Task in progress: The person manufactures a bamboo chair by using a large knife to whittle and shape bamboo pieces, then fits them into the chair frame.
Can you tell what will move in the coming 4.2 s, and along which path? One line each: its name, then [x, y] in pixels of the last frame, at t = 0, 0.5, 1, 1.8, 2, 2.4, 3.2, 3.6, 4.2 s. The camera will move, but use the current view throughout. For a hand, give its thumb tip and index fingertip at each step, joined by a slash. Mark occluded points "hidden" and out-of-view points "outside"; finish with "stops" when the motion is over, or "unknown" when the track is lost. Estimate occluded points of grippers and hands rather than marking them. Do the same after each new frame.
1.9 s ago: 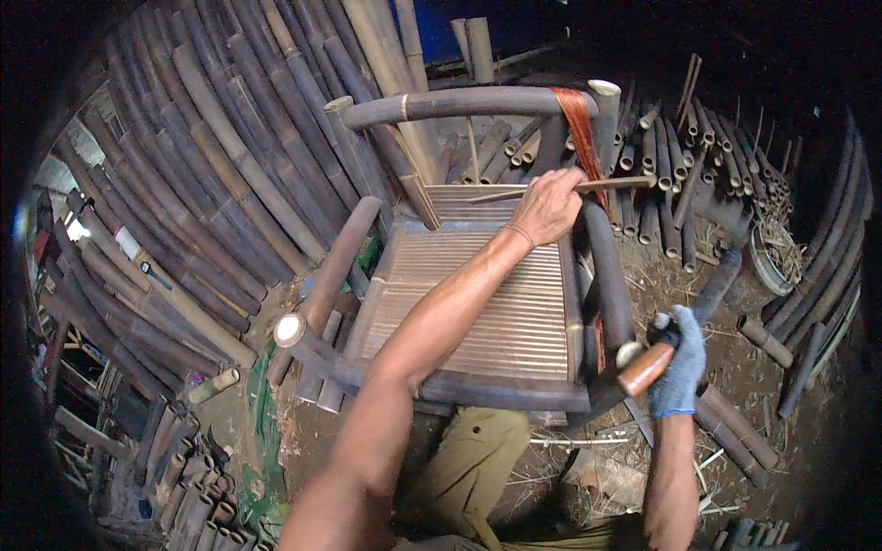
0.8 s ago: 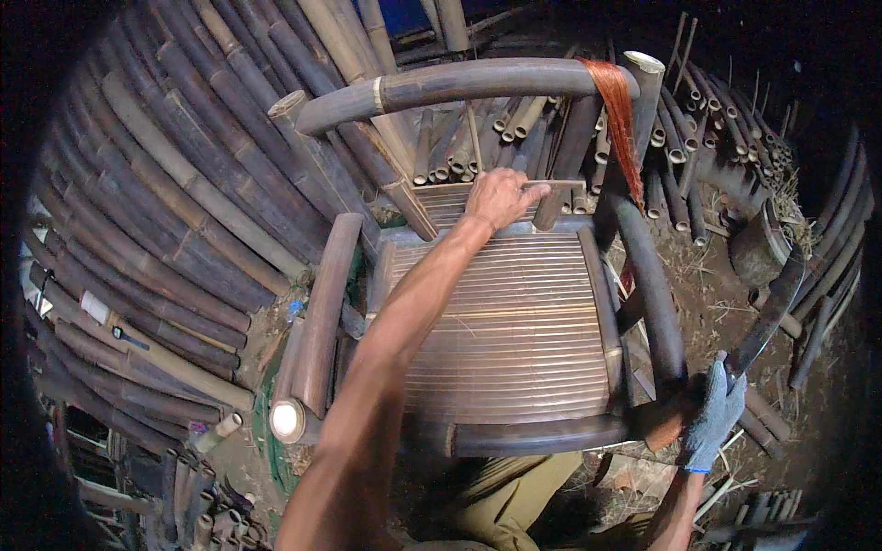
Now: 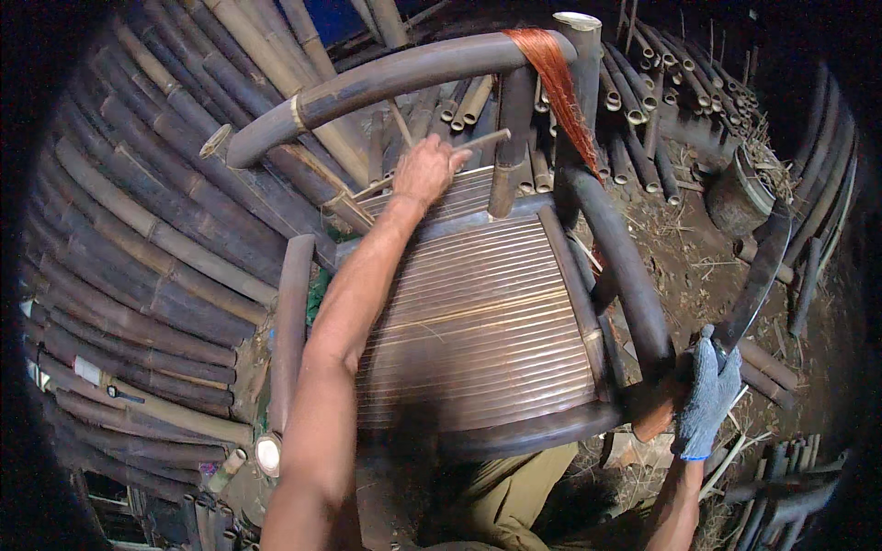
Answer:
large knife with wooden handle: [733, 328] [735, 325] [572, 296] [488, 238] [557, 305] [537, 312] stops
thin bamboo slat: [430, 161] [427, 159] [434, 173] [430, 182] [434, 181] stops
left hand: [469, 156]/[455, 154] [481, 134]/[468, 136] [414, 205]/[402, 165] [404, 223]/[394, 179] [410, 218]/[401, 177] [434, 219]/[424, 173] [396, 185]/[389, 138] [398, 186]/[412, 160] [408, 184]/[423, 170]
right hand: [703, 343]/[706, 332] [704, 347]/[705, 337] [579, 341]/[590, 266] [504, 279]/[499, 232] [564, 353]/[572, 308] [467, 239]/[507, 212] [448, 159]/[444, 154] [454, 161]/[451, 158] [437, 183]/[433, 149]

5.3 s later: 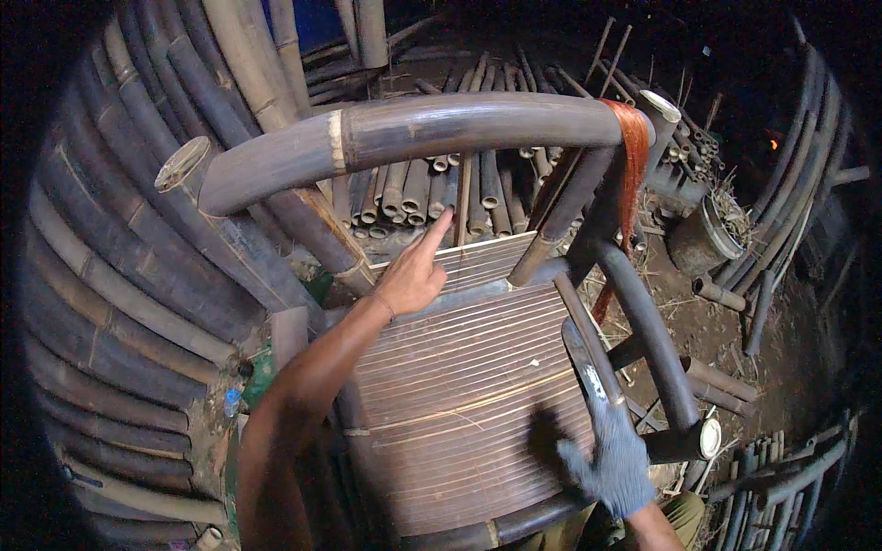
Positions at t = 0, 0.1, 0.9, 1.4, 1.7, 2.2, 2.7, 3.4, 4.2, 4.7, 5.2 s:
large knife with wooden handle: [591, 383] [591, 383] [591, 383] [591, 383] [591, 383] [591, 383] [703, 437] [704, 514] [710, 513] [716, 519] [723, 526]
thin bamboo slat: hidden hidden hidden hidden hidden hidden [738, 453] [644, 417] [731, 479] [708, 519] [750, 490]
left hand: [434, 267]/[447, 207] [438, 269]/[450, 211] [446, 263]/[448, 238] [446, 259]/[451, 239] [447, 263]/[450, 241] [433, 278]/[429, 236] [680, 417]/[674, 371] [611, 437]/[606, 436] [683, 515]/[682, 508] outside/[650, 545] [703, 519]/[696, 530]
right hand: [564, 449]/[593, 402] [531, 370]/[579, 317] [625, 284]/[606, 281] [524, 339]/[527, 348] [552, 416]/[552, 394] [622, 493]/[657, 456] [700, 454]/[706, 420] [668, 544]/[674, 538] [689, 520]/[689, 511] [735, 466]/[731, 465] [697, 529]/[702, 519]

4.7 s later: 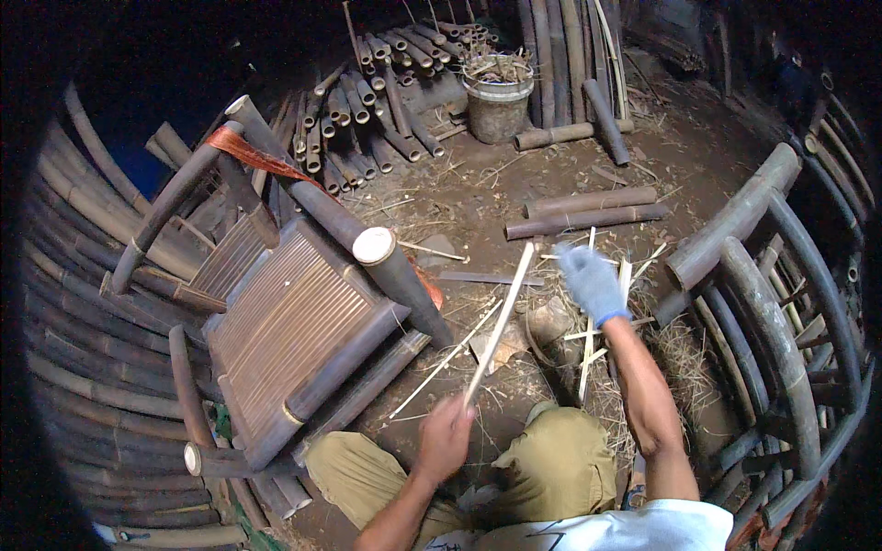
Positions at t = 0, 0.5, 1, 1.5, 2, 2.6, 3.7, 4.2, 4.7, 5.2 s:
large knife with wooden handle: [495, 327] [491, 327] [612, 152] [535, 238] [460, 329] [469, 323] [561, 276] [587, 364] [585, 342] [563, 325]
thin bamboo slat: [498, 331] [492, 262] [504, 354] [500, 396] [450, 274] [463, 268] [517, 303] [523, 340] [528, 299] [551, 318]
left hand: [471, 409]/[471, 393] [483, 332]/[493, 352] [475, 438]/[473, 409] [506, 320]/[494, 297] [449, 356]/[454, 342] [453, 359]/[455, 330] [523, 334]/[510, 294] [514, 350]/[515, 327] [526, 305]/[522, 290] [547, 333]/[540, 319]
right hand: [557, 257]/[573, 261] [502, 351]/[522, 338] [597, 214]/[597, 217] [513, 256]/[512, 274] [472, 347]/[501, 331] [487, 351]/[510, 332] [523, 305]/[524, 304] [581, 374]/[575, 376] [588, 369]/[589, 353] [569, 354]/[572, 344]

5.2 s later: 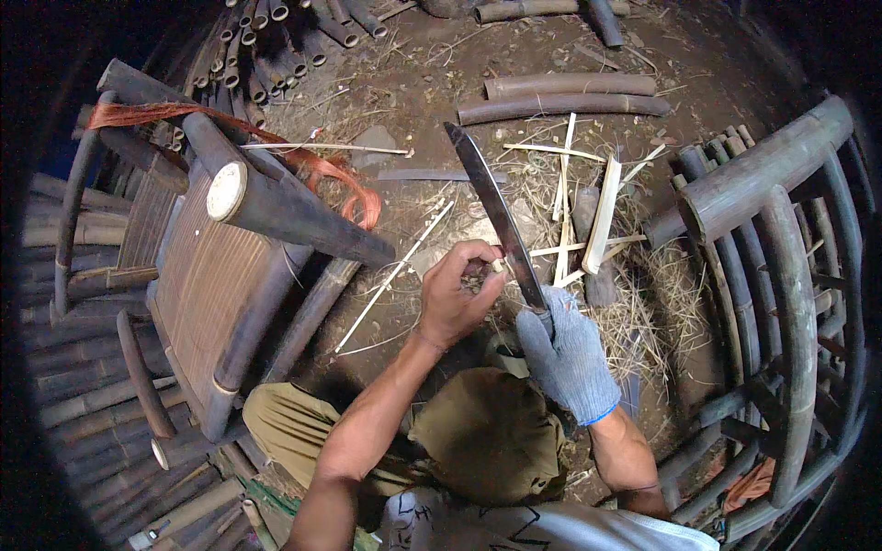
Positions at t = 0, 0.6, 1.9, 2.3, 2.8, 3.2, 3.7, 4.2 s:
large knife with wooden handle: [521, 264] [518, 269] [508, 234] [491, 234] [468, 249] [426, 269] [483, 248] [491, 260]
thin bamboo slat: [496, 266] [502, 267] [433, 248] [467, 234] [454, 240] [454, 249] [504, 208] [495, 216]
left hand: [499, 272]/[488, 254] [500, 277]/[492, 256] [401, 196]/[417, 238] [456, 221]/[455, 258] [424, 241]/[444, 259] [415, 249]/[430, 271] [416, 262]/[426, 297] [411, 269]/[422, 302]
right hand: [524, 317]/[532, 296] [520, 319]/[531, 312] [513, 262]/[528, 267] [499, 270]/[513, 271] [474, 279]/[482, 281] [460, 297]/[471, 298] [488, 280]/[492, 284] [495, 286]/[498, 284]

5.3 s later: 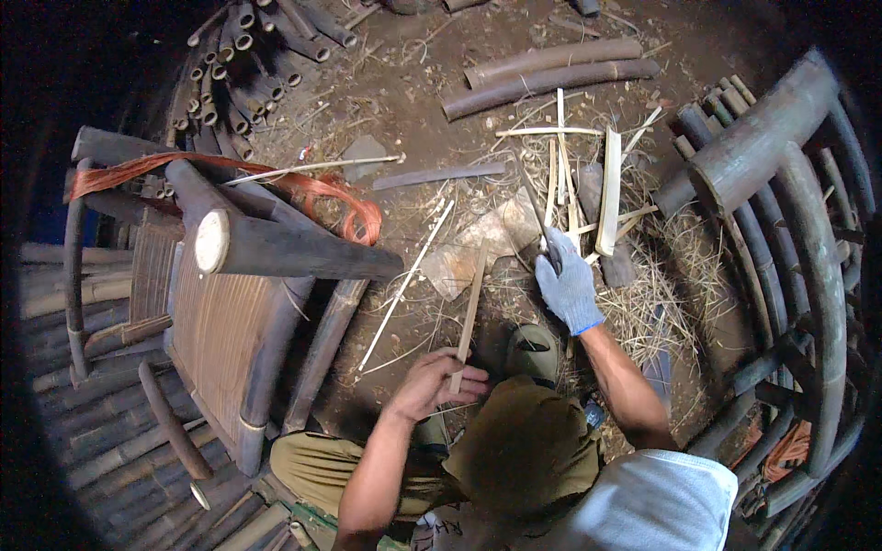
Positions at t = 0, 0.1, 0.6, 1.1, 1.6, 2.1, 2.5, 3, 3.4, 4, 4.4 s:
large knife with wooden handle: [546, 241] [535, 237] [426, 292] [356, 365] outside [118, 364] [187, 355] [182, 333] [184, 399] [185, 419] [187, 435]
thin bamboo slat: [470, 317] [472, 322] [431, 274] [337, 276] [294, 373] [292, 455] [211, 356] [241, 384] [202, 382] [318, 403] [180, 427]
left hand: [456, 350]/[472, 352] [471, 350]/[482, 346] [427, 372]/[427, 351] [363, 400]/[372, 350] [346, 480]/[345, 444] [280, 421]/[211, 414] [274, 439]/[270, 401] [307, 472]/[283, 440] [269, 469]/[260, 430] [348, 497]/[337, 457] [208, 441]/[199, 419]
right hand: [537, 257]/[546, 240] [540, 266]/[550, 250] [463, 306]/[493, 285] [412, 355]/[446, 314] [438, 60]/[459, 51] [164, 350]/[205, 362] [236, 361]/[256, 320] [226, 338]/[259, 287] [225, 397]/[250, 350] [220, 212]/[295, 185] [238, 444]/[261, 418]

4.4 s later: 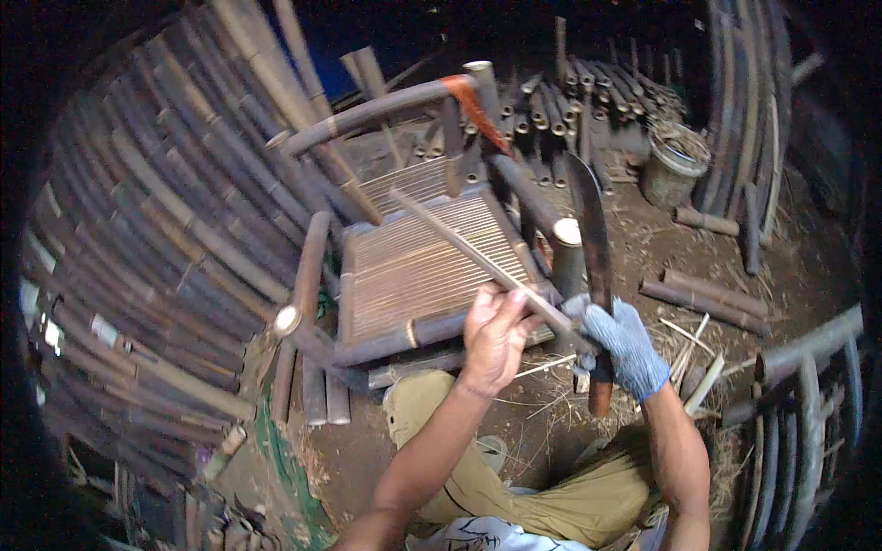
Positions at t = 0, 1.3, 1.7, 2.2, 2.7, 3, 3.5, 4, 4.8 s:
large knife with wooden handle: [598, 275] [665, 388] [632, 414] [629, 406] stops
thin bamboo slat: [496, 271] [569, 305] [536, 269] [432, 173] [412, 164] [410, 164] [414, 160] [412, 164] [397, 166]
left hand: [512, 296]/[511, 283] [590, 297]/[587, 289] [583, 266]/[579, 259] [482, 180]/[461, 183] [462, 153]/[441, 161] [461, 149]/[443, 158] [459, 155]/[440, 161] [458, 152]/[443, 157] [429, 150]/[421, 151]
right hand: [579, 308]/[577, 315] [657, 390]/[654, 396] [619, 435]/[624, 433] [617, 422]/[634, 407] [611, 400]/[628, 387] [611, 397]/[627, 385] [612, 394]/[627, 383] stops

